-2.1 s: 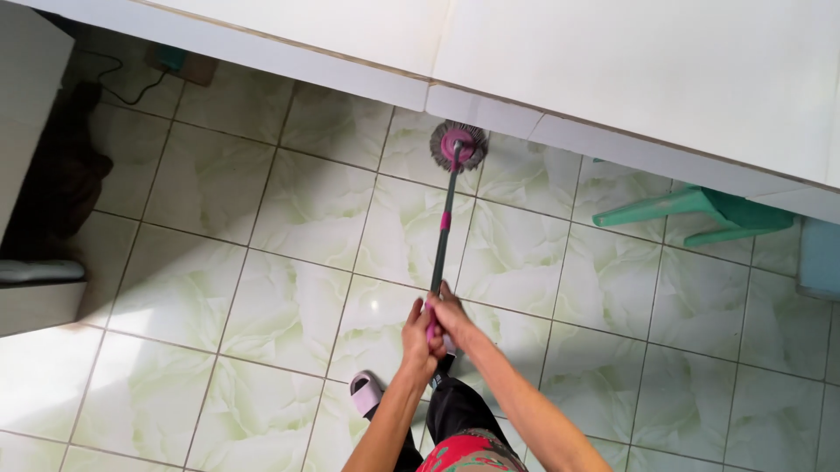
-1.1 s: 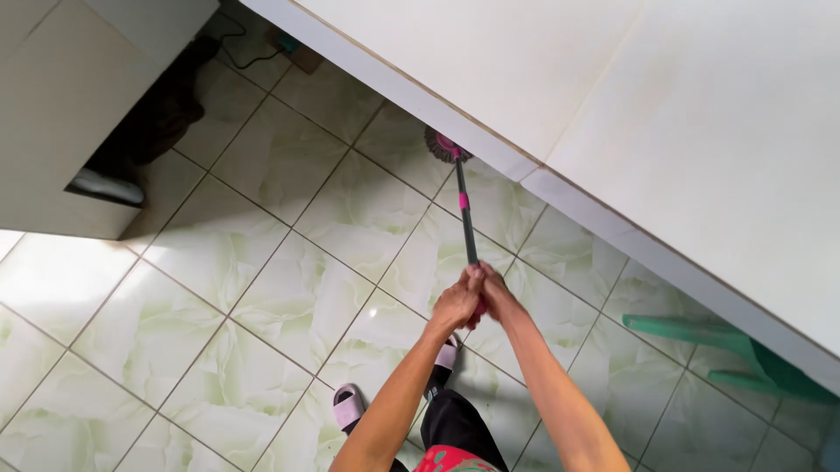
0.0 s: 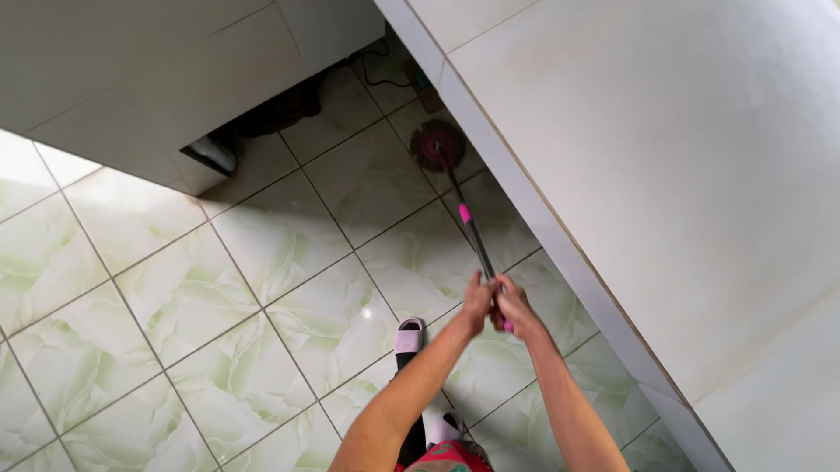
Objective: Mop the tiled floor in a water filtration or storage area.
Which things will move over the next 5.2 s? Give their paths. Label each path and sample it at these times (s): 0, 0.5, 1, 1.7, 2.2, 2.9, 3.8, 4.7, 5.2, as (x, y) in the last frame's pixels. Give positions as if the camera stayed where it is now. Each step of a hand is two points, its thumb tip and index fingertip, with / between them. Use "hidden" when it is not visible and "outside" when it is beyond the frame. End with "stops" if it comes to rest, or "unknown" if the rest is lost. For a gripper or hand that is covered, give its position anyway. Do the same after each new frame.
pink spin mop with metal handle: (465, 214) (437, 217) (430, 233) (371, 172) (339, 156) (358, 90) (367, 271) (305, 225) (323, 291)
left hand: (494, 283)/(478, 273) (479, 285)/(484, 288) (486, 288)/(506, 300) (410, 223)/(420, 233) (381, 225)/(368, 216) (387, 139)/(377, 137) (423, 317)/(414, 312) (359, 267)/(353, 265) (394, 334)/(385, 328)
right hand: (494, 289)/(493, 277) (483, 295)/(481, 279) (506, 302)/(495, 292) (419, 237)/(418, 220) (383, 238)/(384, 221) (393, 143)/(393, 135) (437, 326)/(428, 311) (351, 268)/(353, 258) (404, 341)/(396, 326)

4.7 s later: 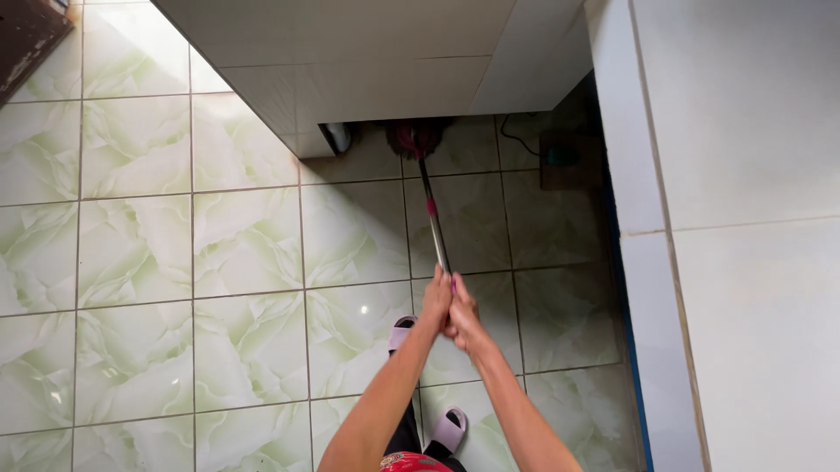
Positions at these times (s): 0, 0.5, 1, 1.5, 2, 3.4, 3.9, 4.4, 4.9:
pink spin mop with metal handle: (430, 207) (413, 285) (395, 156) (410, 222) (474, 342) (528, 204) (529, 205) (517, 357) (633, 297)
left hand: (447, 273)/(439, 263) (448, 367)/(438, 350) (420, 213)/(415, 206) (441, 295)/(431, 282) (493, 432)/(481, 411) (509, 277)/(503, 261) (516, 276)/(508, 261) (484, 436)/(480, 410) (583, 350)/(583, 339)
right hand: (452, 285)/(455, 272) (460, 390)/(456, 366) (423, 221)/(427, 208) (449, 312)/(447, 296) (506, 466)/(502, 440) (515, 294)/(520, 280) (523, 290)/(522, 280) (482, 464)/(492, 446) (602, 370)/(604, 362)

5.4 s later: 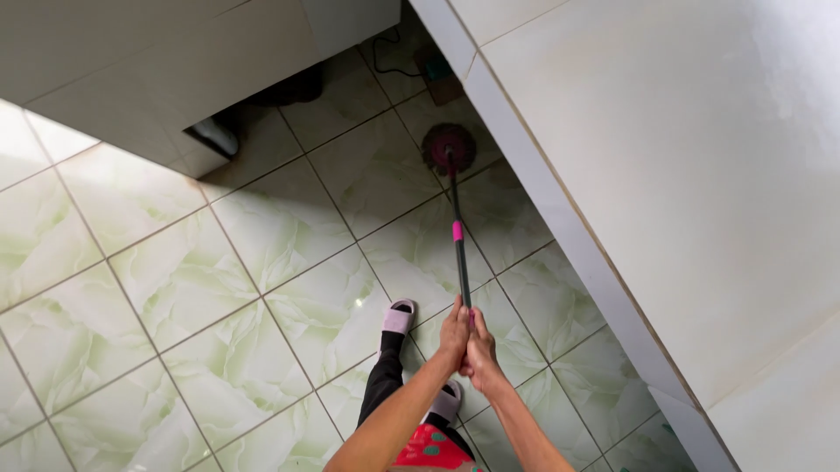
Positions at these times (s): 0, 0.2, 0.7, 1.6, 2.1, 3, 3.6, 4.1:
pink spin mop with metal handle: (457, 231) (428, 272) (399, 304) (403, 386) (318, 220) (299, 250) (279, 269) (194, 243)
left hand: (466, 306)/(460, 294) (459, 354)/(448, 339) (454, 359)/(461, 358) (492, 420)/(509, 428) (381, 263)/(387, 274) (372, 285)/(383, 294) (355, 285)/(359, 297) (261, 262)/(258, 261)
right hand: (474, 319)/(474, 306) (471, 373)/(468, 351) (459, 373)/(458, 354) (509, 433)/(491, 416) (386, 268)/(382, 255) (375, 289)/(367, 280) (348, 288)/(345, 282) (249, 263)/(250, 251)

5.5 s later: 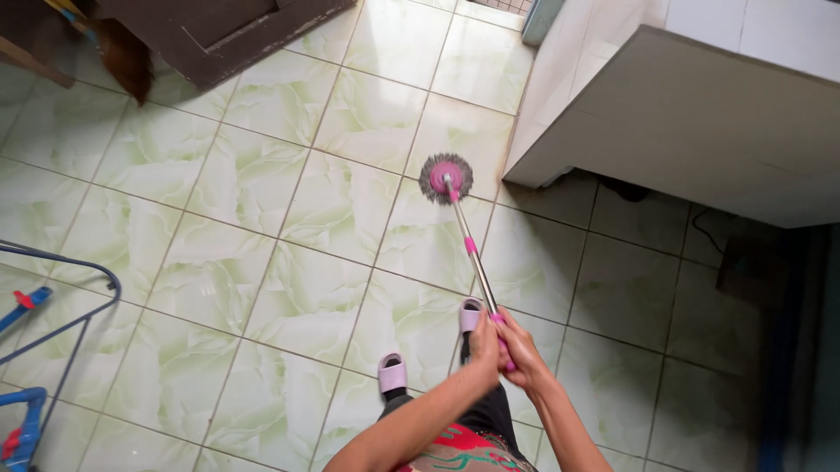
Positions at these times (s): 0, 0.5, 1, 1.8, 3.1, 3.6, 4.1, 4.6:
pink spin mop with metal handle: (470, 245) (465, 234) (449, 269) (417, 318) (603, 331) (639, 417) (701, 447) outside
left hand: (489, 319)/(488, 308) (478, 298)/(475, 284) (467, 344)/(464, 331) (452, 384)/(441, 370) (576, 402)/(570, 391) (554, 423)/(557, 400) (629, 468)/(625, 430) outside
right hand: (497, 322)/(498, 305) (481, 298)/(477, 290) (474, 350)/(477, 330) (452, 388)/(448, 366) (567, 395)/(566, 390) (569, 438)/(546, 429) (618, 436)/(604, 435) outside/(714, 470)

